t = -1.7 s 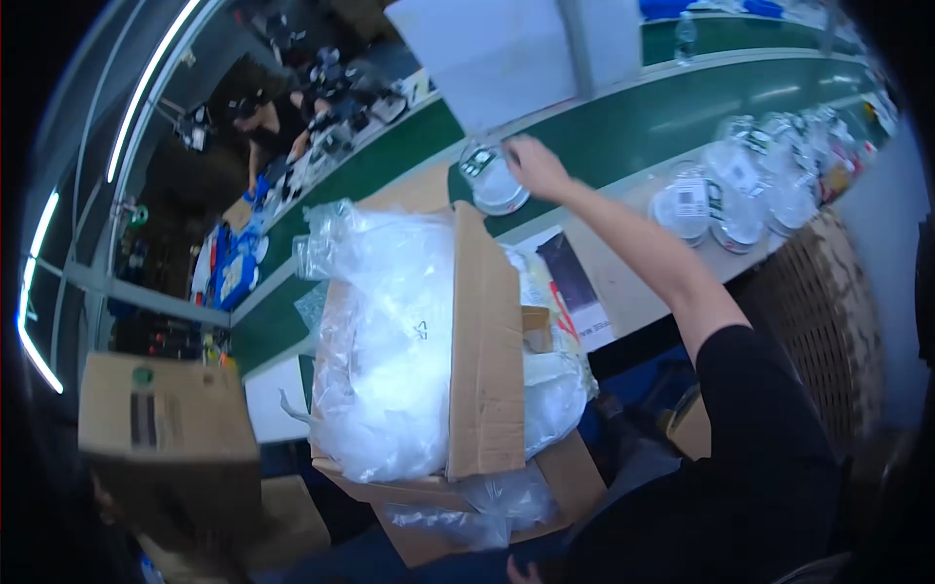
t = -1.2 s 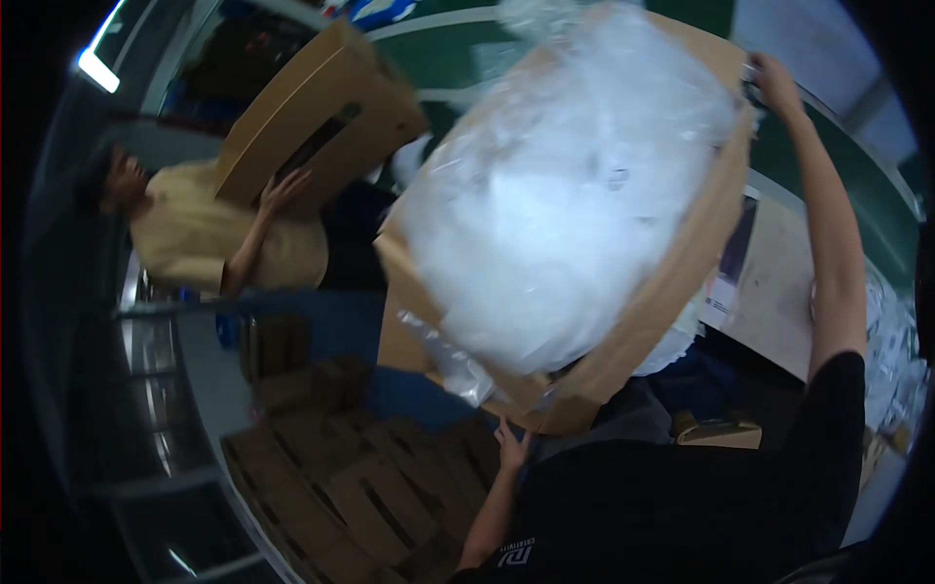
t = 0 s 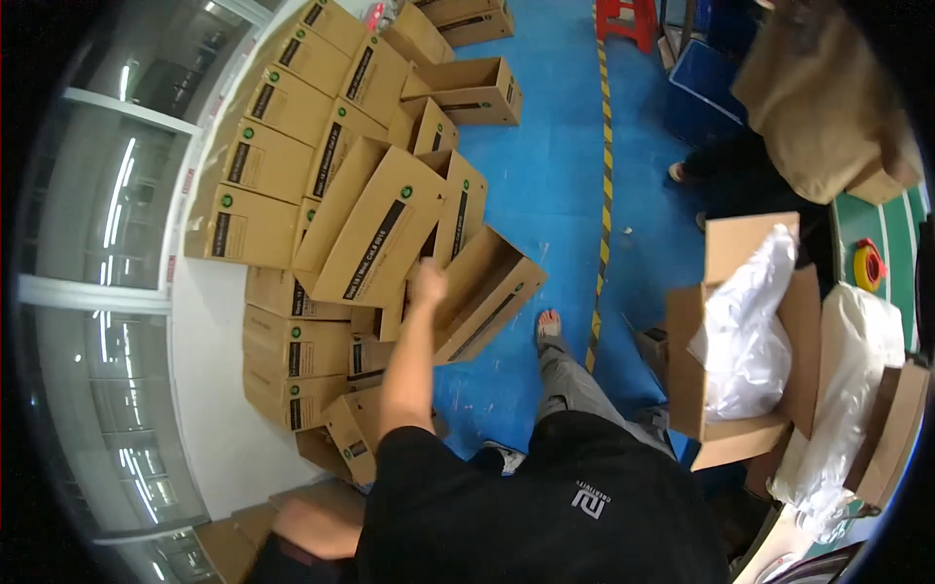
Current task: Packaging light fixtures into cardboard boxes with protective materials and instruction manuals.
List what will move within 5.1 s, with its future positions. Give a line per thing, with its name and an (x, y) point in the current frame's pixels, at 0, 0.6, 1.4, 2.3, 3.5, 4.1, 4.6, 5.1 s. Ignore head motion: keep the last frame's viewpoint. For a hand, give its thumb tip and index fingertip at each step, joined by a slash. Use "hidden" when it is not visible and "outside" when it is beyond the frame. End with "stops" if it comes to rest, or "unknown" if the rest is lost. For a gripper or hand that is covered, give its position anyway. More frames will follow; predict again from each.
long open-top cardboard box: (373, 223) (388, 241) (623, 313) (622, 582) outside outside outside outside
left hand: (438, 269)/(434, 264) (397, 252)/(393, 240) (500, 417)/(525, 422) outside outside outside outside outside
right hand: (816, 532)/(823, 527) (680, 492)/(687, 481) (562, 548)/(635, 536) outside outside outside outside outside

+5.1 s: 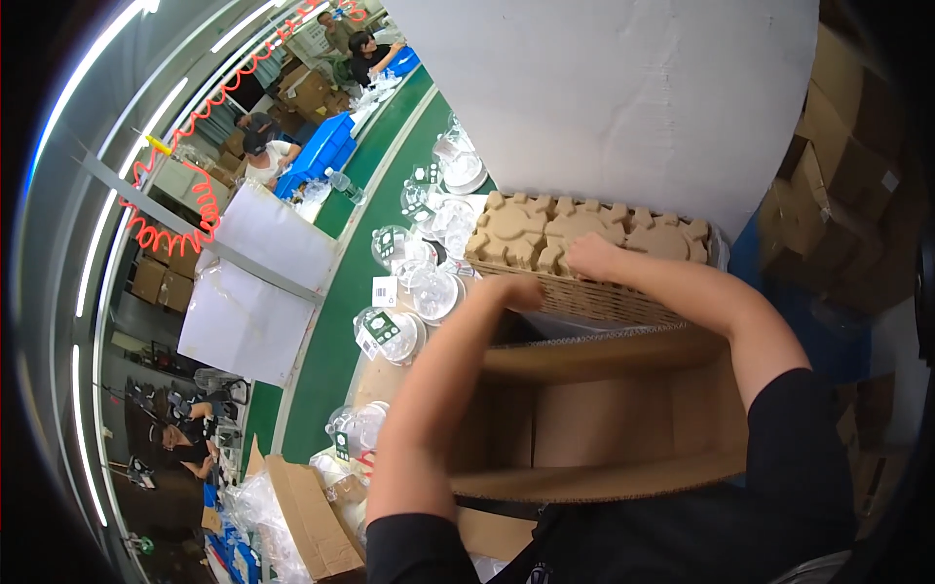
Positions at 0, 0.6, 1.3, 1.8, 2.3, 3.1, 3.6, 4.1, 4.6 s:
long open-top cardboard box: (592, 416) (592, 416) (592, 416) (610, 466) (582, 462) (584, 427) (592, 430) stops
brown molded pulp tray: (587, 241) (594, 242) (586, 75) (494, 381) (542, 438) (585, 429) (595, 414) (601, 412) (614, 415)
left hand: (542, 307)/(549, 299) (564, 319)/(568, 305) (482, 312)/(495, 296) (430, 449)/(425, 433) (426, 457)/(425, 436) (436, 452)/(431, 434) (435, 464)/(431, 447) (438, 456)/(433, 438) (443, 462)/(437, 443)
right hand: (588, 279)/(592, 265) (598, 290)/(596, 282) (738, 102)/(742, 60) (628, 311)/(618, 278) (648, 378)/(643, 353) (600, 410)/(593, 387) (551, 470)/(534, 453) (504, 466)/(498, 432) (504, 457)/(507, 429)

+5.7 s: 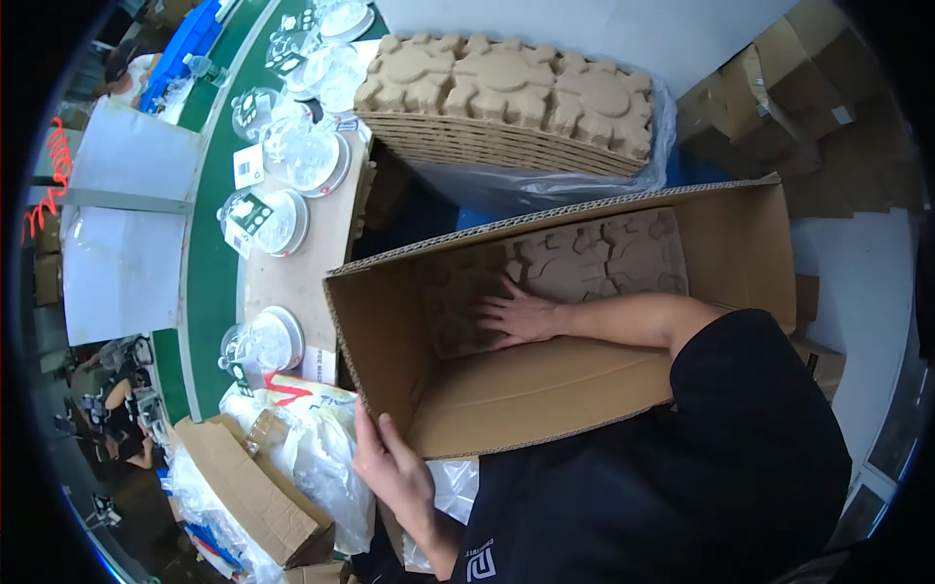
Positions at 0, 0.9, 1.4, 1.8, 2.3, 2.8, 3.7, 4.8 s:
long open-top cardboard box: (562, 314) (551, 328) (492, 353) (462, 376) stops
brown molded pulp tray: (555, 277) (531, 291) (510, 317) (469, 421) stops
large clear plastic bag: (446, 499) (446, 499) (446, 499) (437, 509) (430, 501) (433, 537) (431, 535) (448, 502)
left hand: (383, 416)/(365, 392) (369, 462)/(347, 446) (381, 470)/(355, 458) (450, 489)/(457, 488) (441, 488)/(446, 488) (415, 514)/(420, 527) (427, 536)/(418, 536) (464, 518)/(465, 522)
right hand: (502, 344)/(483, 316) (595, 320)/(567, 304) (598, 311)/(573, 298) (571, 364)/(555, 351) (559, 369)/(521, 358) (539, 403)/(500, 402) (521, 450)/(485, 456) (460, 567)/(441, 560)

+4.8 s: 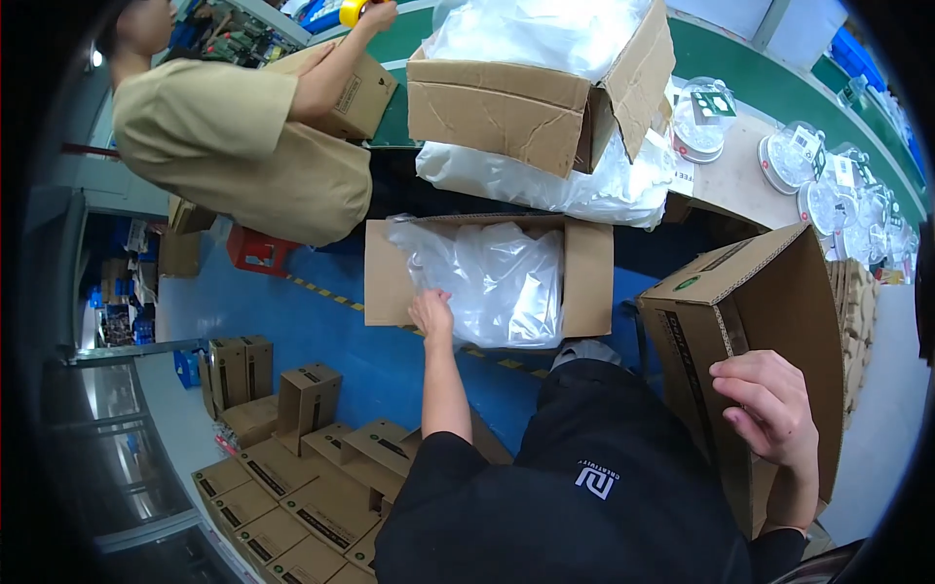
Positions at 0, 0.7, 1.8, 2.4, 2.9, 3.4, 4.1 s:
large clear plastic bag: (479, 282) (480, 281) (425, 269) (357, 258) (398, 162) (716, 147) (867, 297)
left hand: (448, 297)/(442, 297) (455, 271)/(442, 265) (462, 294)/(439, 278) (480, 297)/(467, 286) (485, 299)/(463, 279) (455, 275)/(427, 237) (694, 77)/(669, 41)
right hand: (721, 411)/(726, 387) (605, 371)/(607, 342) (452, 247)/(455, 245) (383, 193)/(379, 187) unknown

